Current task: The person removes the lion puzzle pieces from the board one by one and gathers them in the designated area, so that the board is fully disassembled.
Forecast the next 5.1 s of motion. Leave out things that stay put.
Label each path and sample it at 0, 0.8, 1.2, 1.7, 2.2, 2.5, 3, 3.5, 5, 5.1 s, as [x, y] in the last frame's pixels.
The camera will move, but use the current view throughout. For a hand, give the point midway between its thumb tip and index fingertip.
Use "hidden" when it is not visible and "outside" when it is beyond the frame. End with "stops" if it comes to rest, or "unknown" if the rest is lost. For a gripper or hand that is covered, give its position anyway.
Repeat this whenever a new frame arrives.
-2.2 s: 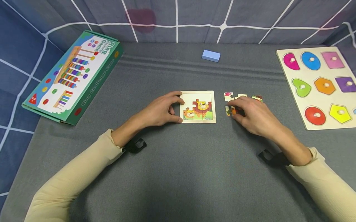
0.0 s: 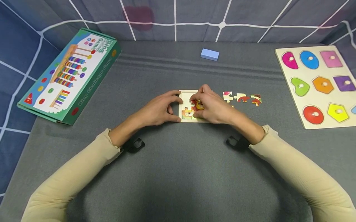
lion face jigsaw piece with red mane: [197, 105] [196, 106] [197, 104] [200, 104] [207, 105] [218, 106] [228, 106] [243, 109] [244, 112] [245, 113]
right hand: [191, 109] [191, 107] [193, 106] [194, 106] [203, 108] [212, 107] [221, 108] [237, 111] [240, 113] [241, 113]

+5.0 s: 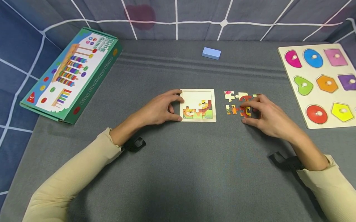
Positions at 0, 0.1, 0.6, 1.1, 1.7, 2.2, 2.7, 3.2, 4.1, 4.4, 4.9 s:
yellow and red mane edge jigsaw piece: [206, 105] [206, 105] [206, 105] [206, 105] [206, 105] [206, 105] [204, 105] [206, 106] [210, 105] [213, 108] [215, 109]
right hand: [242, 113] [242, 112] [243, 112] [239, 113] [213, 113] [202, 110] [201, 108] [201, 108] [207, 106] [211, 109] [213, 110]

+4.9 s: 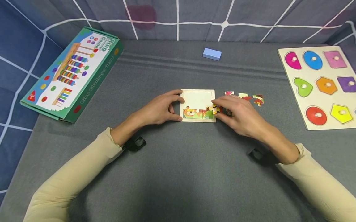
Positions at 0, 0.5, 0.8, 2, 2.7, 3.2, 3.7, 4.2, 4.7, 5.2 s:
yellow and red mane edge jigsaw piece: [216, 109] [226, 111] [238, 111] [259, 113] stops
right hand: [213, 110] [223, 114] [236, 113] [257, 116] [258, 117] [259, 116] [261, 113] [230, 113] [194, 113] [188, 116]

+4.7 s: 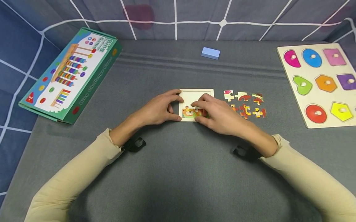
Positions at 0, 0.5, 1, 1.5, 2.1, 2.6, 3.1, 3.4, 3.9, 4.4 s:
orange lion cub corner jigsaw piece: [187, 113] [187, 113] [191, 112] [188, 112] [188, 113] [187, 114] [191, 113] [196, 113] [203, 114] [205, 116]
right hand: [193, 113] [187, 115] [186, 115] [186, 115] [184, 115] [185, 114] [186, 114] [190, 115] [197, 119] [198, 121]

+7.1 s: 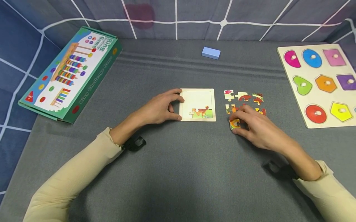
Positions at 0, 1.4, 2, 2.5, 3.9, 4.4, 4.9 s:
green and orange lion body jigsaw piece: [197, 114] [197, 114] [197, 114] [198, 114] [197, 114] [202, 108] [206, 109]
right hand: [230, 127] [227, 124] [201, 117] [193, 117] [193, 116] [197, 107] [201, 109]

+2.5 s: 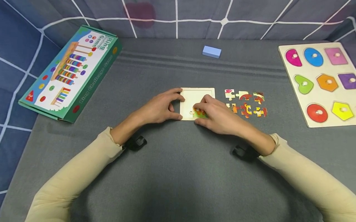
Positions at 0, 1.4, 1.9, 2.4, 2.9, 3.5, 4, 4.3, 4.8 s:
green and orange lion body jigsaw piece: [199, 113] [198, 113] [203, 108] [207, 108] [214, 107] [225, 107] [234, 111] [240, 113] [250, 117]
right hand: [194, 116] [194, 116] [198, 107] [201, 109] [209, 109] [219, 108] [230, 113] [237, 114] [246, 120]

